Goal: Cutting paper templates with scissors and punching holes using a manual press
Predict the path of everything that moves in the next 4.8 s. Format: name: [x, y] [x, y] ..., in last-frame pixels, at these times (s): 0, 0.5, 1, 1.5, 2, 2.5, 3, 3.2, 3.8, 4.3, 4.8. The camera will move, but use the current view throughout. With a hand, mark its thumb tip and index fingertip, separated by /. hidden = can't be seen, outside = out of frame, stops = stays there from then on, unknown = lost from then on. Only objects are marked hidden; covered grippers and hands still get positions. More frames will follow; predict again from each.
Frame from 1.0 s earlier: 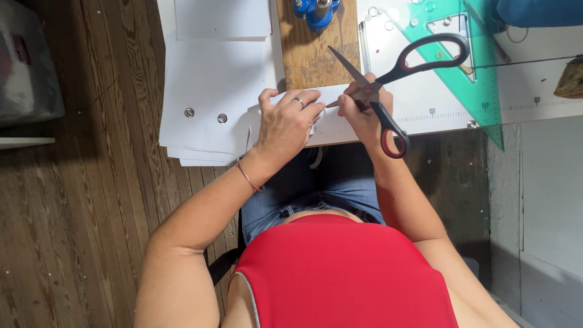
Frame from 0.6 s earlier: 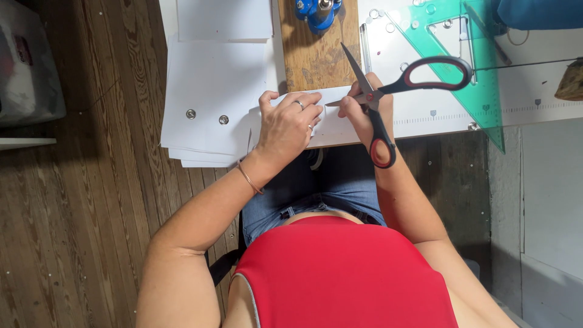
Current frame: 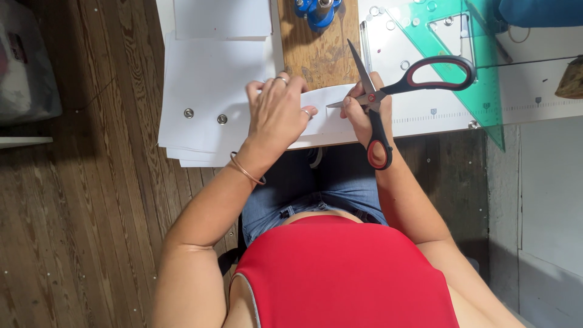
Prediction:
black and red scissors: [373, 97] [373, 100] [377, 96] [374, 96] [374, 100] [373, 104] [373, 106] [372, 105] [379, 106] [435, 62] [436, 47]
creased white paper template: [317, 114] [323, 119] [319, 114] [319, 114] [320, 116] [329, 114] [331, 115] [329, 115] [321, 116] [319, 110] [332, 99]
left hand: [313, 109]/[306, 90] [324, 122]/[324, 113] [321, 108]/[314, 92] [318, 110]/[311, 100] [326, 108]/[318, 104] [333, 110]/[323, 113] [333, 113]/[324, 114] [332, 112]/[325, 112] [321, 106]/[320, 107] [320, 99]/[311, 106] [330, 77]/[314, 94]
right hand: [347, 98]/[353, 97] [346, 98]/[353, 100] [349, 96]/[357, 97] [348, 95]/[355, 96] [348, 95]/[356, 99] [348, 96]/[356, 102] [347, 98]/[356, 104] [346, 98]/[355, 103] [351, 99]/[360, 102] [425, 52]/[414, 81] [400, 98]/[410, 65]

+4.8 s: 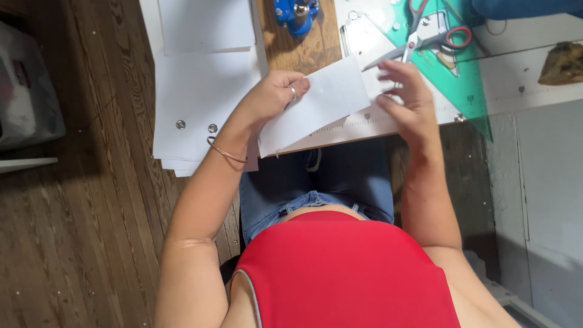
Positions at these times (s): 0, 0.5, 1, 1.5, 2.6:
creased white paper template: [314, 103] [313, 116] [317, 79] [296, 92] [276, 31]
left hand: [310, 83]/[296, 100] [313, 83]/[302, 107] [218, 106]/[279, 104] [300, 125]/[295, 116] [254, 46]/[246, 47]
right hand: [380, 97]/[386, 66] [363, 104]/[355, 99] [381, 84]/[380, 82] [354, 109]/[359, 100] [313, 24]/outside

